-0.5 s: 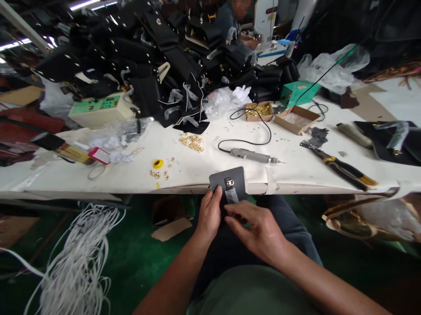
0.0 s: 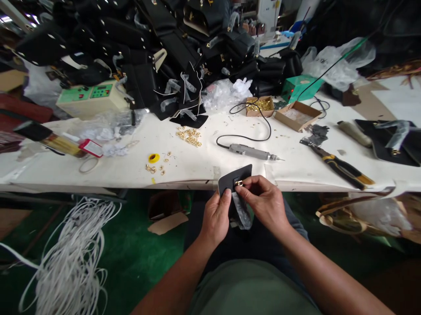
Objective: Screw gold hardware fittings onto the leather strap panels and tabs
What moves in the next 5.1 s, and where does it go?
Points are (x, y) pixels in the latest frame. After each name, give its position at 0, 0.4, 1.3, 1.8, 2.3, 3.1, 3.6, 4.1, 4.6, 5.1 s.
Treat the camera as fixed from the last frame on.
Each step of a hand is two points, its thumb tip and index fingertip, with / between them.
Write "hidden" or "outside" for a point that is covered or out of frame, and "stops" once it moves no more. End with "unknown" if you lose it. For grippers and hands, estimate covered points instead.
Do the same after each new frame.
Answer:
black and beige leather panel with wrapped handle: (238, 197) (242, 202) (243, 210) (244, 209) (241, 206) (244, 215) (248, 211) (247, 194) (230, 185) (226, 186)
left hand: (231, 188)/(238, 185) (232, 190)/(239, 187) (233, 189)/(240, 184) (231, 185)/(239, 181) (232, 190)/(240, 190) (235, 193)/(239, 203) (237, 190)/(245, 190) (236, 186)/(244, 188) (231, 189)/(232, 205) (228, 190)/(224, 211)
right hand: (237, 187)/(242, 187) (242, 188)/(240, 186) (245, 184)/(245, 178) (257, 182)/(261, 174) (244, 189)/(245, 187) (245, 196)/(239, 195) (256, 177)/(258, 165) (258, 179)/(260, 190) (243, 210)/(248, 205) (243, 206)/(242, 202)

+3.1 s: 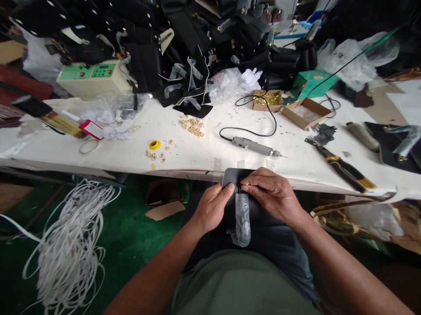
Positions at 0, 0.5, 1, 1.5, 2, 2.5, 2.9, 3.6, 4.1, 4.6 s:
black and beige leather panel with wrapped handle: (241, 207) (246, 204) (246, 186) (230, 176) (226, 177) (230, 177) (232, 181) (232, 182) (257, 191) (228, 195)
left hand: (234, 185)/(238, 195) (236, 181)/(244, 182) (236, 178)/(244, 181) (231, 180)/(231, 196) (228, 181)/(222, 202) (233, 184)/(228, 198) (234, 185)/(233, 198) (232, 182)/(234, 188) (242, 192)/(244, 182) (230, 182)/(225, 167)
right hand: (244, 188)/(239, 187) (257, 170)/(260, 159) (259, 173)/(260, 184) (241, 202)/(246, 197) (242, 198)/(240, 194) (243, 203)/(235, 199) (247, 206)/(233, 200) (249, 216)/(246, 202) (291, 191)/(284, 197) (238, 166)/(242, 175)

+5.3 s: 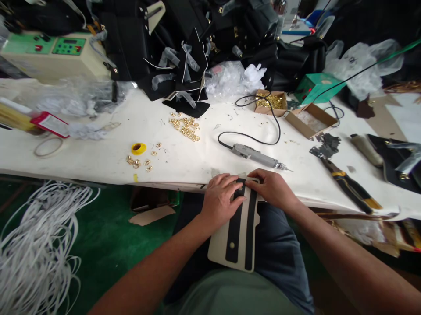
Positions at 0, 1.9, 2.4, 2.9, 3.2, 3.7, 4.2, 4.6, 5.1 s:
grey electric screwdriver: (258, 157) hidden (271, 162) (270, 162) (267, 163) (265, 162) (262, 162) (264, 160) (243, 148)
left hand: (244, 196)/(244, 186) (242, 193)/(243, 185) (242, 192)/(243, 186) (241, 192)/(243, 187) (241, 192)/(243, 187) (241, 193)/(242, 186) (242, 192)/(242, 186) (242, 194)/(242, 187) (237, 191)/(240, 185)

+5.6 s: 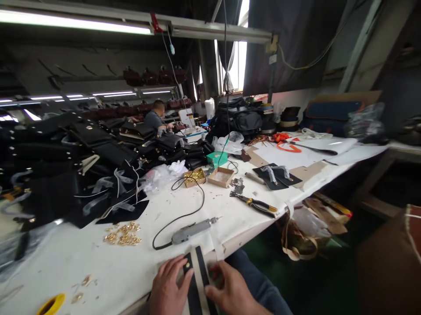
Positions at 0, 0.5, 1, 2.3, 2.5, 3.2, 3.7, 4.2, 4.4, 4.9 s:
black and beige leather panel with wrapped handle: (199, 284) (224, 277) (266, 167) stops
left hand: (189, 269)/(188, 260) (180, 274)/(175, 263) (167, 291)/(172, 284) outside outside outside outside outside outside outside
right hand: (206, 287)/(209, 272) (234, 272)/(227, 266) (234, 202)/(236, 203) outside/(115, 314) outside outside outside outside outside outside

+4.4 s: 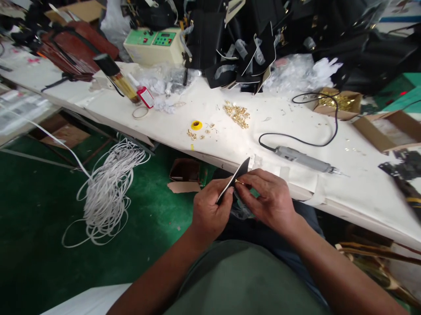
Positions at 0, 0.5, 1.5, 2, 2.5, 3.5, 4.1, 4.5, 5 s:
black and beige leather panel with wrapped handle: (234, 184) (237, 180) (239, 180) (245, 174) (264, 215) (278, 203) (273, 199) stops
left hand: (230, 189)/(237, 181) (236, 190)/(239, 184) (240, 198)/(241, 182) (253, 210)/(244, 181) (266, 216)/(259, 187) (280, 189)/(276, 189) (279, 173)/(278, 171) (279, 174)/(277, 170) (277, 171)/(277, 151)
right hand: (239, 184)/(236, 186) (242, 183)/(239, 184) (231, 200)/(239, 180) unknown

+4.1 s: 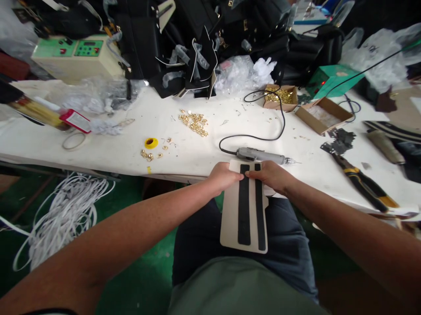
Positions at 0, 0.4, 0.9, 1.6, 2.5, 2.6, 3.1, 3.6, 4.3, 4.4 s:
small dark metal backing plate: hidden hidden hidden hidden hidden hidden hidden (285, 159) (243, 174) (243, 174)
left hand: (244, 178)/(243, 176) (245, 179)/(243, 175) (242, 177)/(238, 156) (243, 176)/(245, 170) stops
right hand: (246, 175)/(248, 178) (246, 175)/(251, 178) (247, 175)/(251, 176) (258, 170)/(257, 169) (310, 141)/(307, 142) (310, 141)/(308, 143) (312, 136)/(315, 139) (283, 151)/(283, 154) (245, 173)/(246, 175) (245, 173)/(246, 174)

